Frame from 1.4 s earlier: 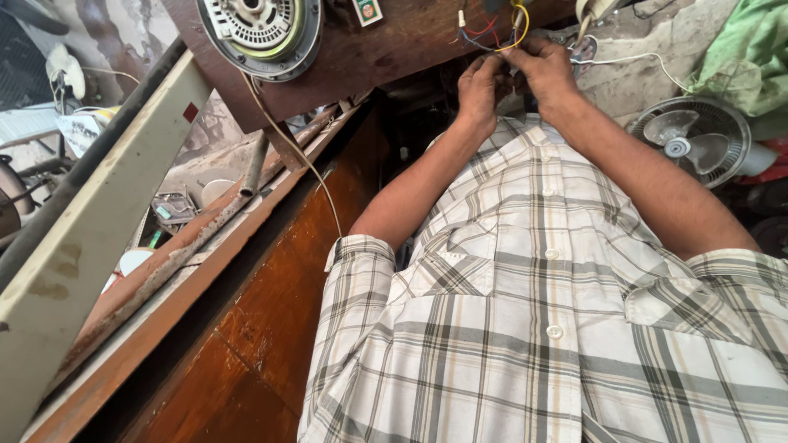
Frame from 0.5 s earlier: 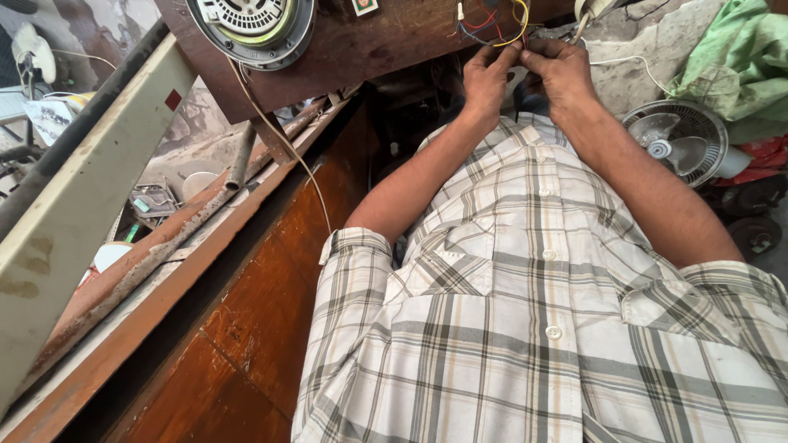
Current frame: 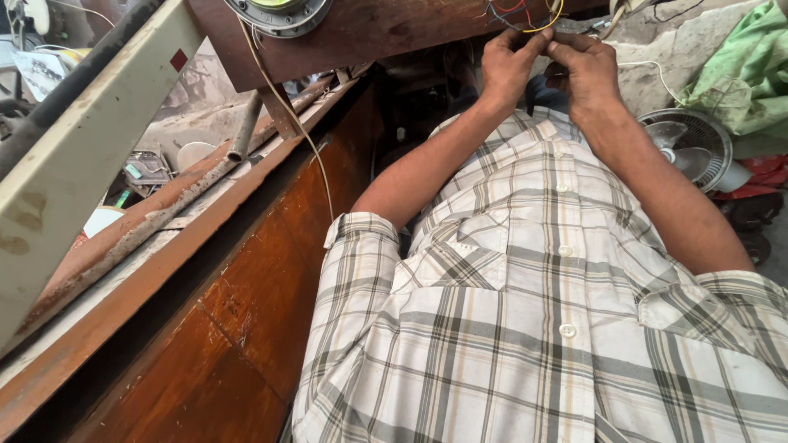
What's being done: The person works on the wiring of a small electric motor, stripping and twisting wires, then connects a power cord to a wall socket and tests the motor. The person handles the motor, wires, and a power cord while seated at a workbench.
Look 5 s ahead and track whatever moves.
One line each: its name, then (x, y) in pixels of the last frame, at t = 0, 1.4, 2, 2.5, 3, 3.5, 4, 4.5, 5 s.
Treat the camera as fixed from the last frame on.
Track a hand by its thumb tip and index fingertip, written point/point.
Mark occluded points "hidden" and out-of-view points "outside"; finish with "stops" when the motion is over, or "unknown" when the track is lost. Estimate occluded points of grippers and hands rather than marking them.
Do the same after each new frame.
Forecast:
small motor's bundle of red, yellow and blue wires: (527, 17) (524, 17) (527, 23) (542, 18) (563, 1) (512, 8) (523, 13) (536, 6) (539, 4)
left hand: (549, 32)/(547, 30) (537, 36)/(542, 34) (524, 36)/(528, 40) (532, 35)/(538, 39) (521, 40)/(524, 30) (482, 17)/(483, 7) (491, 33)/(495, 23) (516, 43)/(510, 34) (534, 57)/(527, 41)
right hand: (553, 45)/(548, 40) (552, 40)/(544, 41) (559, 43)/(557, 33) (535, 63)/(536, 50) (518, 42)/(507, 27) (511, 40)/(518, 17) unknown

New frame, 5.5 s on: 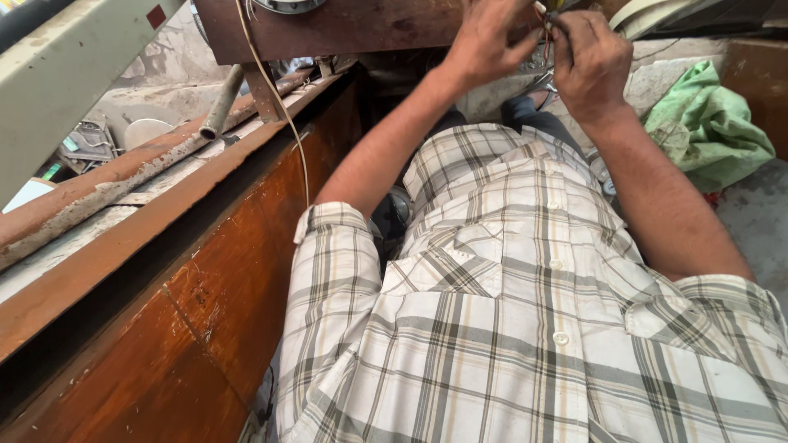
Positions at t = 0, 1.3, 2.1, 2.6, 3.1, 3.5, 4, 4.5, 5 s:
small motor's bundle of red, yellow and blue wires: (544, 22) (560, 23) hidden hidden (559, 6) (567, 2) (568, 1) (570, 11) (559, 17)
left hand: (540, 34)/outside (538, 16)/(538, 13) unknown
right hand: (562, 33)/(560, 24) (559, 47)/(564, 40) unknown

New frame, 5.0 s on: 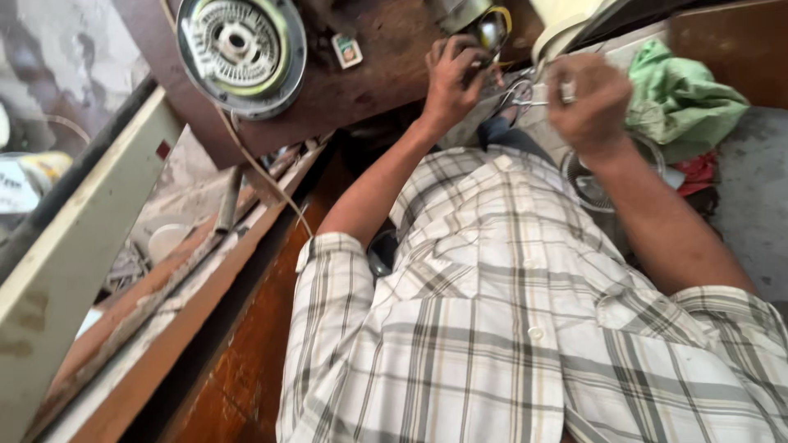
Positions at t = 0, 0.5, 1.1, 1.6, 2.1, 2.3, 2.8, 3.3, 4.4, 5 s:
small motor's bundle of red, yellow and blue wires: (495, 62) (497, 45) (491, 62) (494, 64) (482, 73) (482, 73) (482, 73) (480, 70) (464, 72) (467, 67)
left hand: (484, 66)/(485, 53) (485, 65)/(486, 50) (452, 88)/(424, 64) (485, 76)/(484, 78) (421, 157)/(413, 151) (432, 157)/(424, 150) (479, 121)/(453, 114) (472, 108)/(469, 99) (455, 93)/(457, 84) (461, 99)/(456, 83)
right hand: (560, 60)/(567, 48) (498, 57)/(506, 67) (527, 80)/(528, 88) (506, 90)/(504, 90) (609, 167)/(620, 165) (572, 154)/(578, 143) (522, 124)/(532, 100) (492, 101)/(494, 105) (478, 72)/(479, 71) (485, 90)/(484, 89)

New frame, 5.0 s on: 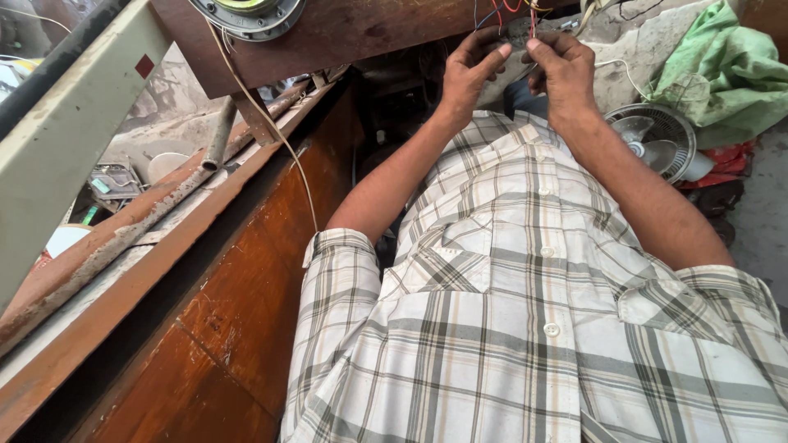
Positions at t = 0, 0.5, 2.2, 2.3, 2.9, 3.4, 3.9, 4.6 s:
small motor's bundle of red, yellow and blue wires: (515, 12) (512, 11) hidden hidden (499, 35) (515, 22) (516, 22) (514, 28)
left hand: (505, 50)/(500, 30) (499, 33)/(503, 23) (492, 38)/(500, 38) (497, 42)/(505, 39) (502, 57)/(505, 38) (503, 38)/(513, 34) (503, 41)/(515, 35) (474, 41)/(493, 40)
right hand: (534, 42)/(532, 41) (519, 23)/(517, 18) unknown

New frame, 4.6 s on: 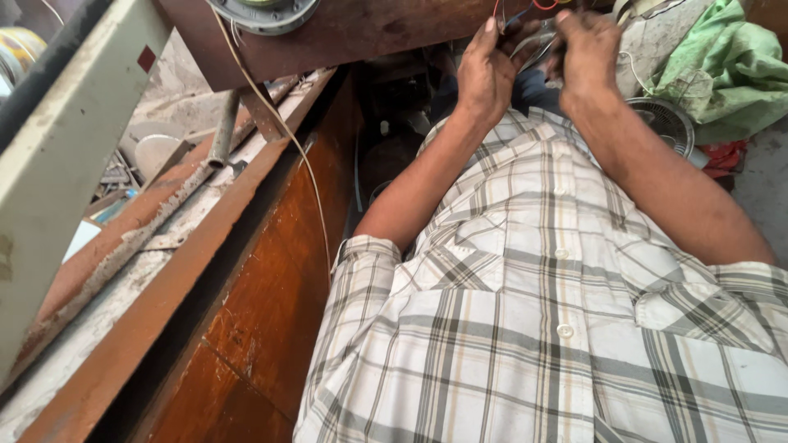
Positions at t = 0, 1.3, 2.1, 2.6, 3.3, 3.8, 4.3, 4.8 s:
small motor's bundle of red, yellow and blue wires: (533, 10) outside outside outside outside outside outside outside
left hand: (492, 24)/(512, 23) (570, 24)/(574, 23) (566, 32)/(582, 15) (557, 32)/(572, 13) (531, 75)/(543, 53) (540, 59)/(551, 37) (509, 28)/(511, 12) (536, 29)/(534, 28)
right hand: (557, 13)/(556, 30) (587, 33)/(593, 33) (590, 42)/(599, 29) (580, 36)/(587, 30) (510, 21)/(519, 21) (536, 33)/(536, 22) (525, 42)/(526, 30) (581, 19)/(564, 25)

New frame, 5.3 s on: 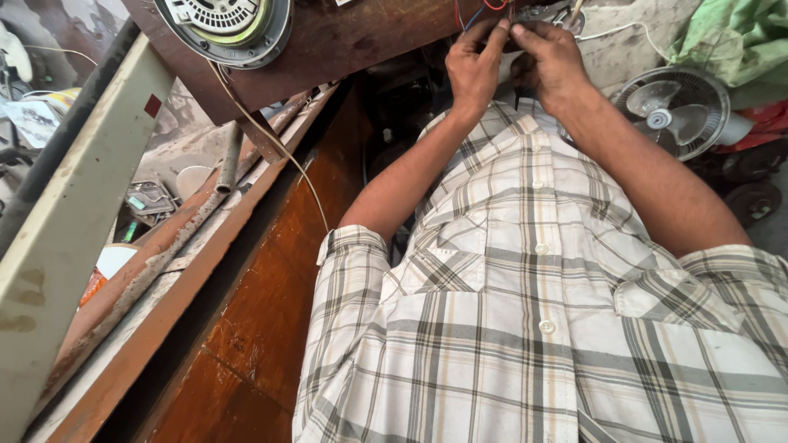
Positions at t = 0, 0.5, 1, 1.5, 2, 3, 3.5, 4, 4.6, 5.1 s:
small motor's bundle of red, yellow and blue wires: (495, 10) (513, 4) outside outside (519, 5) outside outside outside outside (504, 7)
left hand: (503, 28)/(503, 25) (509, 26)/(504, 2) (493, 17)/outside (493, 16)/outside (495, 25)/(497, 7) (487, 9)/(486, 5) (493, 16)/outside (493, 12)/outside outside (510, 31)/(517, 22)
right hand: (517, 35)/(511, 31) (523, 9)/outside (522, 8)/(522, 19) (518, 14)/(524, 15) (524, 21)/(525, 19) (518, 30)/(518, 39) (511, 19)/(517, 7) (511, 13)/(517, 12) (533, 22)/(536, 16) (528, 26)/(532, 14)

